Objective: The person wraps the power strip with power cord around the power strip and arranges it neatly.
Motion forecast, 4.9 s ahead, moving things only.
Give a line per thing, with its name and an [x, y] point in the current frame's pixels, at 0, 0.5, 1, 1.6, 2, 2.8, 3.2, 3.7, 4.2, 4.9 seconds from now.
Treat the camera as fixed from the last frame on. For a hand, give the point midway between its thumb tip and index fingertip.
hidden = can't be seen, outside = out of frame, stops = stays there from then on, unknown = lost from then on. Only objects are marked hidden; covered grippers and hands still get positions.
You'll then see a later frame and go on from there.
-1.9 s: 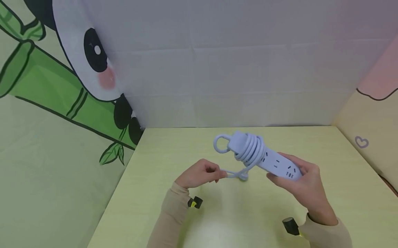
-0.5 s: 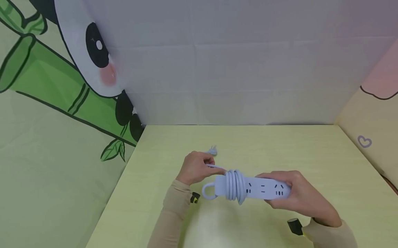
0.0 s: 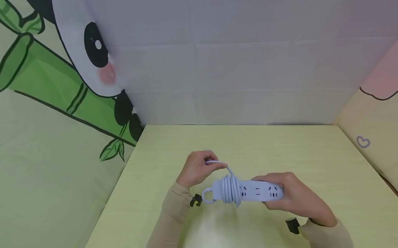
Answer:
white power strip with cord: [247, 191] [247, 190] [247, 179] [251, 170] [259, 156] [265, 150] [267, 150] [266, 148] [269, 148] [266, 166]
left hand: [216, 167] [222, 168] [229, 170] [231, 172] [233, 177] [236, 183] [233, 182] [230, 183] [225, 180] [220, 172]
right hand: [252, 192] [253, 191] [254, 183] [257, 174] [264, 163] [267, 157] [269, 156] [267, 156] [271, 156] [267, 170]

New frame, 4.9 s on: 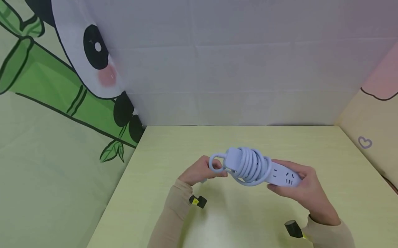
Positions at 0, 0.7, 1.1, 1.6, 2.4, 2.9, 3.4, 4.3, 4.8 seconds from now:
white power strip with cord: [263, 169] [255, 196] [253, 197] [244, 197] [240, 198] [239, 193] [249, 175] [254, 156] [255, 154]
left hand: [218, 175] [217, 179] [218, 176] [217, 171] [217, 169] [220, 170] [225, 172] [229, 177] [233, 183]
right hand: [264, 174] [258, 196] [255, 196] [248, 196] [245, 196] [244, 192] [252, 177] [259, 162] [259, 160]

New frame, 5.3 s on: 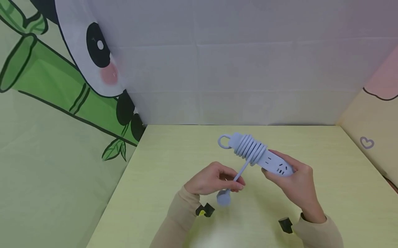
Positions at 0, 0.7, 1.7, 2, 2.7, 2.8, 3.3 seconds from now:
white power strip with cord: [260, 155] [260, 158] [258, 187] [255, 194] [254, 200] [253, 201] [241, 213]
left hand: [237, 187] [232, 185] [225, 198] [222, 196] [237, 177] [236, 177] [223, 188]
right hand: [261, 161] [259, 162] [257, 191] [256, 197] [256, 202] [255, 202] [243, 214]

